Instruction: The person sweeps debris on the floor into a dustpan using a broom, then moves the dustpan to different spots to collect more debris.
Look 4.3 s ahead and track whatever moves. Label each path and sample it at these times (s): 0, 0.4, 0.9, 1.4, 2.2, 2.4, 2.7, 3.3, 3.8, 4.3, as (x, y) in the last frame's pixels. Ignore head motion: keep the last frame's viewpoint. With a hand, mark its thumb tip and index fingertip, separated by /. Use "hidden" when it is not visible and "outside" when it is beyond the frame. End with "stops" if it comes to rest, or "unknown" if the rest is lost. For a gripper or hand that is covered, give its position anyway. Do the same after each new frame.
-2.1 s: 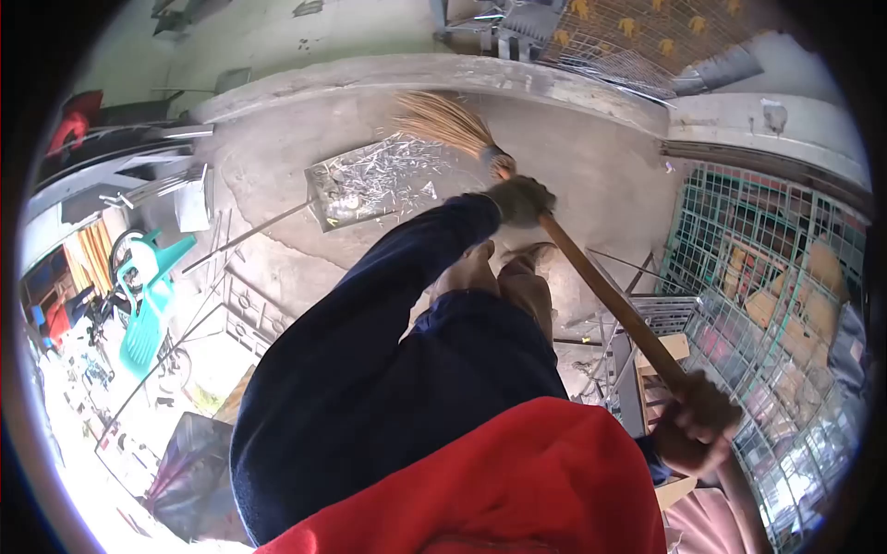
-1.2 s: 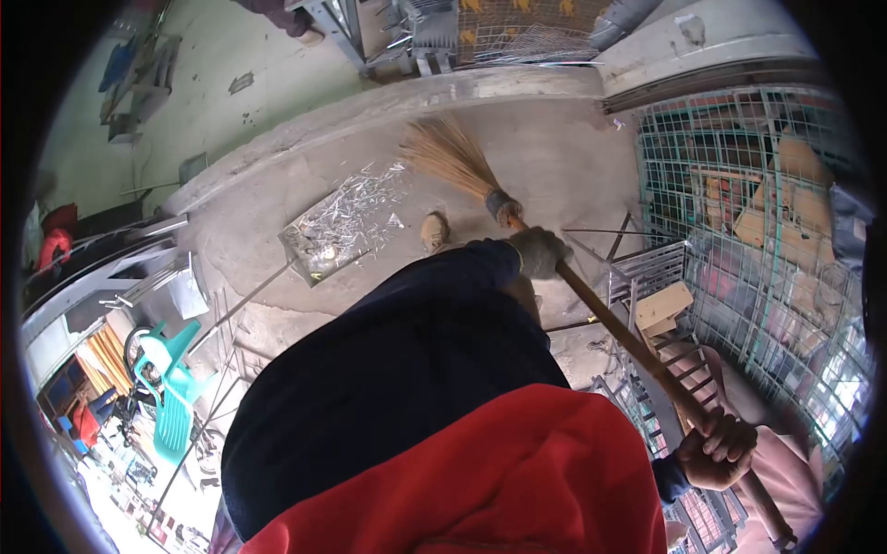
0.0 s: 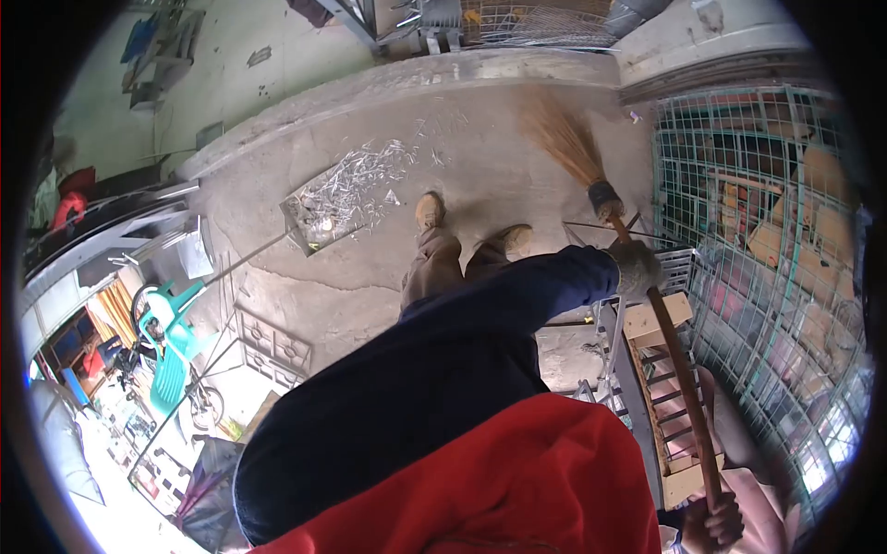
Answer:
straw broom with wooden handle: (624, 235) (529, 273) (495, 250) (346, 210) (560, 306) (576, 270) (640, 232) (523, 297) (321, 200) (430, 250)
left hand: (639, 293)/(642, 285) (532, 260)/(533, 257) (560, 315)/(556, 293) (369, 185)/(362, 180) (559, 296)/(562, 286) (601, 334)/(610, 324) (650, 283)/(653, 274) (526, 294)/(525, 280) (382, 185)/(377, 172) (473, 243)/(477, 236)
right hand: (736, 535)/(716, 540) (718, 420)/(693, 434) unknown

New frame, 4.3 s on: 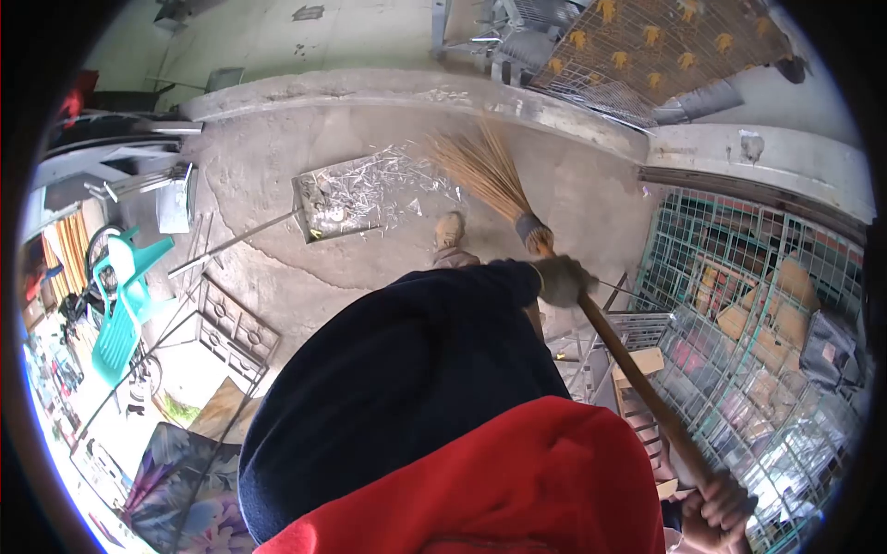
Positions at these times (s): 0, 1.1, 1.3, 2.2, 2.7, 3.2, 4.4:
straw broom with wooden handle: (586, 305) (575, 311) (585, 380) (631, 409) (509, 341) (443, 353) (478, 396)
left hand: (580, 296)/(579, 290) (555, 308)/(559, 302) (567, 368)/(573, 360) (619, 391)/(624, 386) (510, 325)/(511, 318) (452, 341)/(453, 330) (484, 370)/(482, 360)
right hand: (752, 514)/(729, 522) (677, 493)/(663, 497) outside outside (641, 442)/(628, 451) (603, 429)/(593, 442) (597, 506)/(585, 509)

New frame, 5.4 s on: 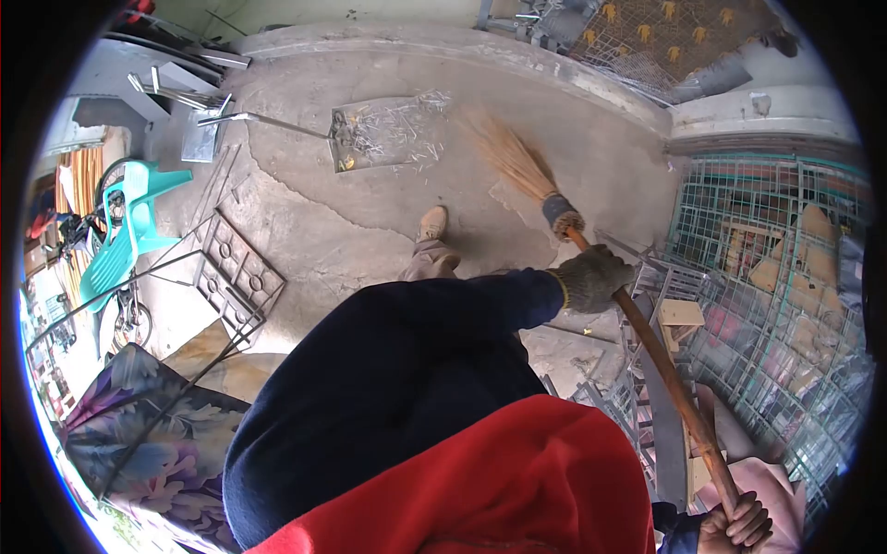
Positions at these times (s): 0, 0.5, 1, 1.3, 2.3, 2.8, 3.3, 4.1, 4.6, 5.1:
straw broom with wooden handle: (621, 296) (537, 272) (556, 253) (484, 238) (562, 277) (544, 124) (510, 188) (486, 203) (587, 210) (508, 191)
left hand: (611, 297)/(613, 282) (529, 268)/(526, 257) (552, 254)/(551, 245) (485, 245)/(486, 229) (544, 278)/(546, 265) (551, 146)/(551, 139) (523, 211)/(523, 199) (496, 219)/(498, 210) (582, 218)/(586, 205) (502, 204)/(504, 196)
right hand: (772, 530)/(746, 538) (748, 450)/(721, 461) (751, 416)/(726, 433) (727, 338)/(704, 359) (768, 492)/(742, 505) (832, 382)/(786, 414) unknown

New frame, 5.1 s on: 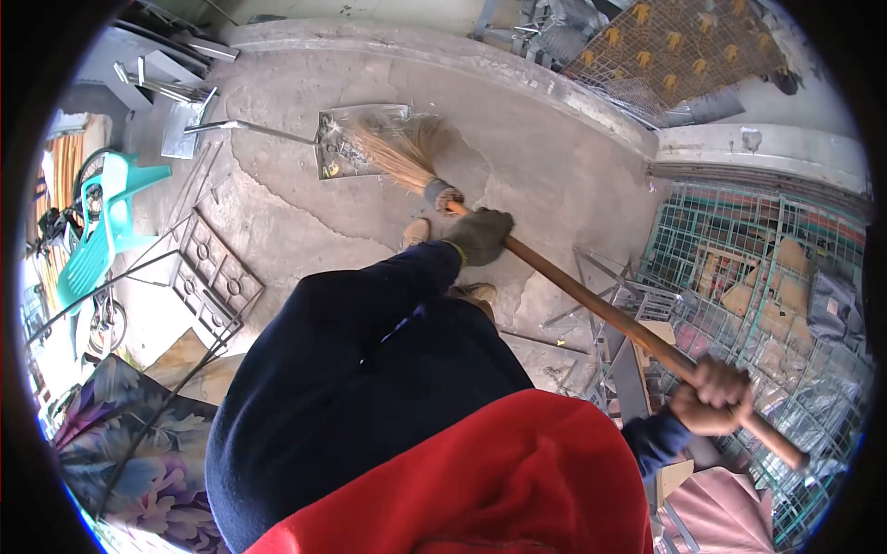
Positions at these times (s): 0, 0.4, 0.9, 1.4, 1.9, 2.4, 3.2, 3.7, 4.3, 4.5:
straw broom with wooden handle: (514, 245) (613, 293) (470, 256) (432, 285) (445, 367) (446, 427) (259, 287) (245, 266) (215, 255) (214, 258)
left hand: (499, 243)/(501, 234) (598, 285)/(602, 272) (472, 258)/(475, 245) (437, 283)/(443, 270) (407, 348)/(415, 330) (231, 211)/(229, 192) (199, 147)/(195, 145) (182, 183)/(179, 179) (185, 180)/(187, 174) (184, 172)/(185, 168)
right hand: (752, 389)/(730, 403) (780, 529)/(751, 536) (740, 352)/(718, 377) (685, 439)/(657, 456) outside outside (200, 540)/(196, 527) (163, 502)/(165, 496) (137, 474)/(141, 465) (136, 469)/(140, 461)

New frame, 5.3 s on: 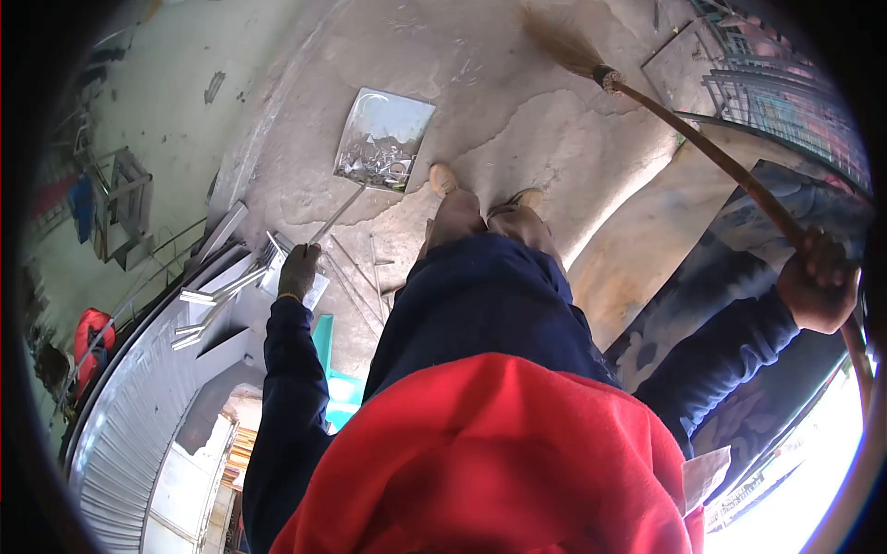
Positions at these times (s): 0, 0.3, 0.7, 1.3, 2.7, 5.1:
straw broom with wooden handle: (643, 100) (639, 107) (634, 106) (698, 75) (745, 134) outside
long-handled metal dustpan: (383, 141) (380, 140) (381, 139) (395, 142) (496, 146) (497, 147)
pile of shiny metal scraps: (378, 161) (375, 159) (375, 158) (393, 163) (505, 162) (507, 165)
left hand: (318, 247)/(313, 259) (319, 249)/(314, 260) (324, 241)/(315, 254) (361, 229)/(351, 243) (586, 242)/(576, 253) outside

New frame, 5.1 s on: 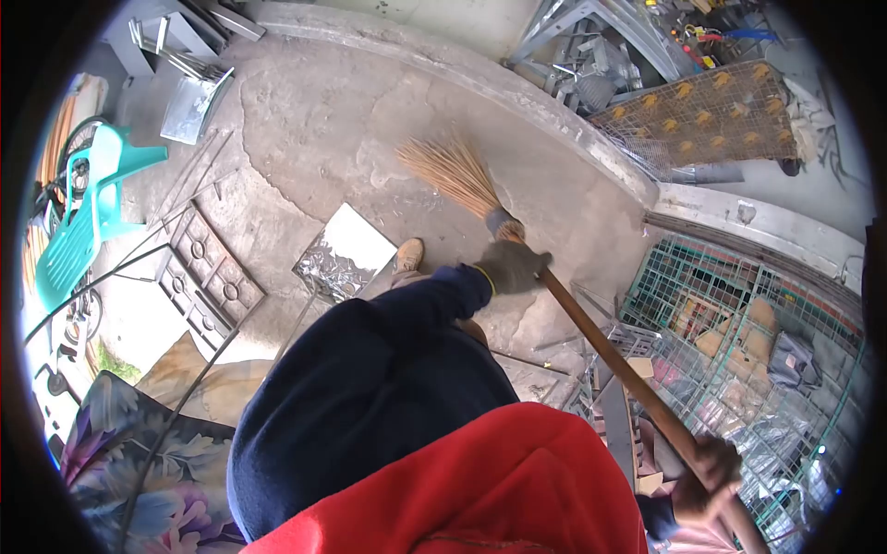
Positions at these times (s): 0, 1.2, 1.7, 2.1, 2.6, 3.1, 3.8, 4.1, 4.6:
straw broom with wooden handle: (552, 283) (577, 235) (671, 320) (635, 267) (681, 311) (623, 303) (611, 302) (676, 307) (571, 298)
left hand: (546, 276)/(539, 262) (541, 200)/(535, 188) (634, 300)/(629, 284) (609, 247)/(602, 238) (671, 305)/(665, 292) (599, 288)/(593, 278) (591, 279)/(584, 270) (658, 291)/(653, 278) (553, 263)/(547, 253)
right hand: (734, 484)/(709, 482) (679, 334)/(672, 338) (776, 400)/(765, 404) (747, 342)/(735, 348) (788, 400)/(775, 407) (747, 346)/(737, 357) (752, 344)/(741, 358) (805, 408)/(788, 416) (745, 348)/(732, 364)

